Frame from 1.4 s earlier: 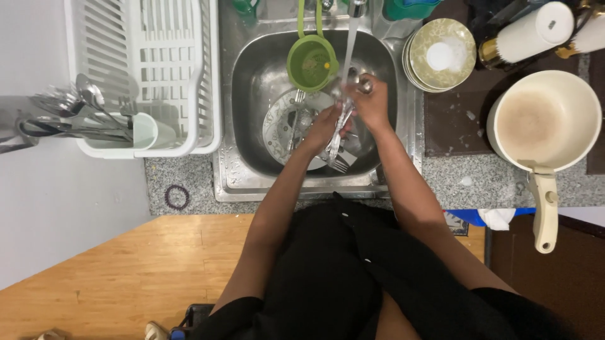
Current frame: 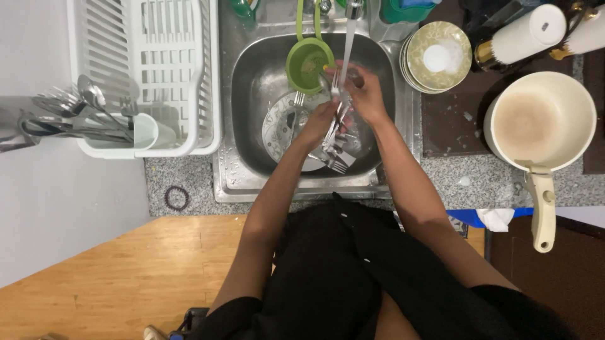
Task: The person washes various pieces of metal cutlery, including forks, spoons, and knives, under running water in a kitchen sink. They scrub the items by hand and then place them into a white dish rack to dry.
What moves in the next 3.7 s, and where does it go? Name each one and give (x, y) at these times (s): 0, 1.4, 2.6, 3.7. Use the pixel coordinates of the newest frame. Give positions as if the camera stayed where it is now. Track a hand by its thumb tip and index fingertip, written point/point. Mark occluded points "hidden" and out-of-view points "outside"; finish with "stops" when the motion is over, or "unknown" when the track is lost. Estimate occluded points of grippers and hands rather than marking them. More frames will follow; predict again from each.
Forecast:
metal spoon and fork bunch: (331, 118) (332, 92) (322, 94) (324, 88)
left hand: (336, 98)/(346, 113) (343, 98)/(350, 113) (329, 105)/(334, 103) (330, 106)/(332, 116)
right hand: (336, 76)/(333, 65) (338, 70)/(344, 86) (340, 68)/(332, 79) (355, 51)/(360, 64)

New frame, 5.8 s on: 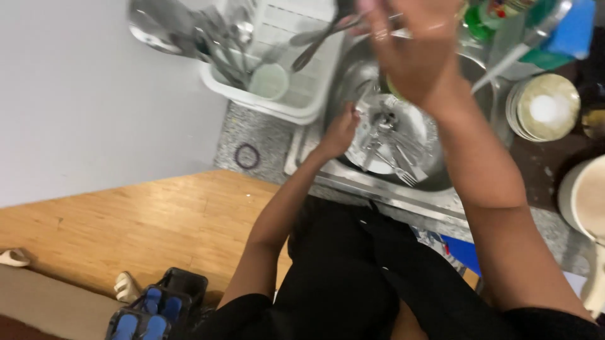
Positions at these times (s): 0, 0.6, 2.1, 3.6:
bunch of metal forks: (326, 34) hidden (216, 65) (234, 64)
left hand: (357, 111)/(357, 107) (340, 123)/(342, 128) (340, 121)/(343, 132) (337, 117)/(346, 118)
right hand: (340, 6)/(342, 12) (236, 76)/(220, 58) (224, 69)/(228, 67) (278, 72)/(276, 71)

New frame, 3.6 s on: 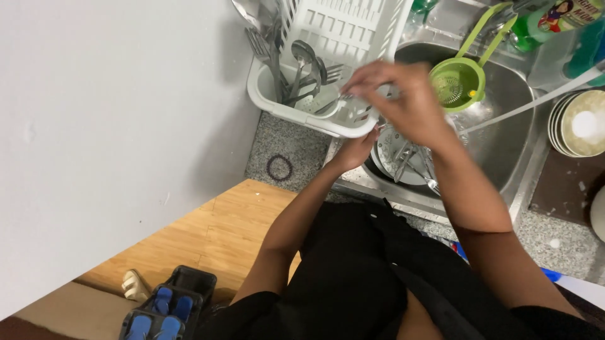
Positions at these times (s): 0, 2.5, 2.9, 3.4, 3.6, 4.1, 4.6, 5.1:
bunch of metal forks: (320, 83) (320, 83) (320, 83) (320, 83) (320, 83) (343, 82) (332, 73) (332, 73)
metal spoon and fork bunch: hidden (386, 151) (274, 52) (279, 34) (255, 19) (263, 31) (270, 93) (490, 110)
few metal forks: (267, 55) (416, 22) (433, 95) (381, 94) (346, 89) (344, 77) (350, 80) hidden
large metal serving spoon: (253, 13) (253, 13) (253, 13) outside outside outside outside outside
bunch of dark metal spoons: (304, 61) (304, 61) (304, 61) (303, 58) (286, 49) (288, 55) (280, 48) (280, 48)
left hand: (377, 127)/(381, 128) (370, 159)/(376, 165) (337, 116)/(275, 64) (320, 59)/(277, 52) (303, 45)/(258, 48) (313, 58)/(268, 57) (303, 114)/(296, 104) (489, 110)/(492, 107)
right hand: (352, 89)/(349, 87) (547, 42)/(497, 21) (474, 88)/(487, 75) (385, 101)/(391, 90) (339, 96)/(341, 79) (331, 90)/(346, 45) (449, 97)/(452, 82) (509, 96)/(503, 94)

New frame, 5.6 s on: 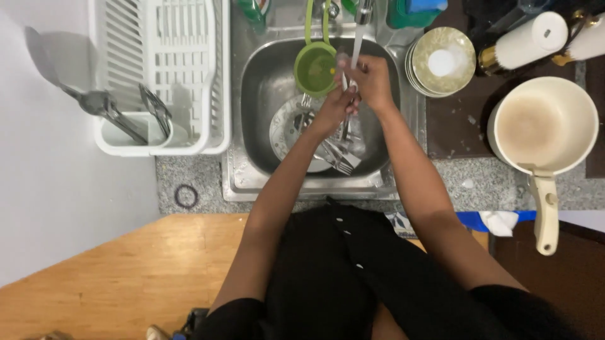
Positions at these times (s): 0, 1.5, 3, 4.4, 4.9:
metal fork: hidden (384, 70) (103, 122) hidden hidden
handful of metal spoons: hidden hidden (206, 187) (328, 133) (333, 103)
left hand: (353, 88)/(358, 103) (273, 114)/(281, 109) (147, 188)/(127, 184) (310, 139)/(303, 127) (321, 116)/(313, 104)
right hand: (340, 66)/(340, 73) (366, 59)/(361, 57) (113, 96)/(102, 95) (338, 132)/(341, 129) (337, 115)/(333, 117)

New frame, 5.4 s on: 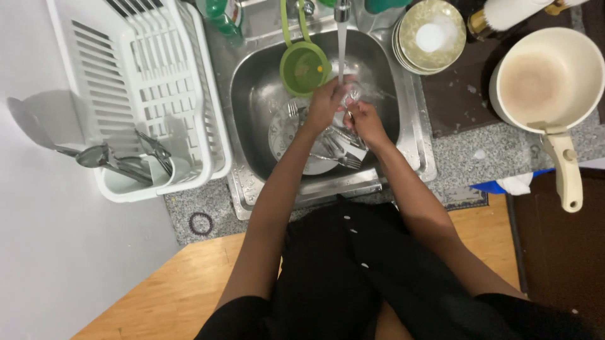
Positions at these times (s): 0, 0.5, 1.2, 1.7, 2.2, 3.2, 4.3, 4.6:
handful of metal spoons: (351, 102) (344, 105) (338, 99) (338, 100) (331, 92) (333, 79) (335, 88) (330, 82)
left hand: (349, 87)/(349, 81) (344, 86)/(345, 83) (332, 75)/(339, 88) (332, 79)/(334, 67) (330, 78)/(339, 81) (335, 58)/(344, 71) (347, 94)/(344, 100) (344, 84)/(338, 97)
right hand: (349, 101)/(343, 116) (338, 103)/(340, 114) (336, 95)/(335, 106) (330, 96)/(331, 107) (332, 97)/(331, 105) (337, 85)/(331, 88) (331, 61)/(334, 73) (335, 56)/(330, 62)

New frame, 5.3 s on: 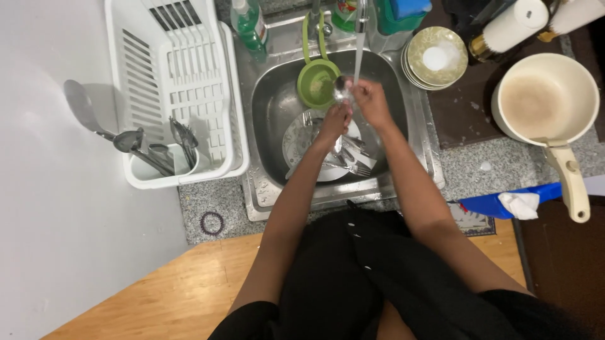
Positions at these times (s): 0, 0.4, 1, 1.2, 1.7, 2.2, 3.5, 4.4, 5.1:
handful of metal spoons: (341, 94) (340, 92) (333, 120) (299, 123) (111, 163) (131, 161) stops
shiny metal spoons: hidden hidden (323, 151) (323, 151) (311, 137) (318, 125) (357, 108) (366, 102) (365, 98)
left hand: (347, 100)/(354, 113) (345, 101)/(350, 112) (342, 124)/(342, 117) (311, 131)/(304, 125) (133, 156)/(127, 164) (177, 165)/(143, 172) (354, 103)/(348, 88) (372, 89)/(371, 85) (365, 91)/(372, 81)
right hand: (342, 88)/(341, 88) (334, 89)/(337, 91) (338, 103)/(336, 98) (349, 97)/(348, 96) (334, 139)/(335, 131) (345, 131)/(345, 126) (358, 121)/(355, 123) (361, 120)/(358, 133) (360, 112)/(357, 127)

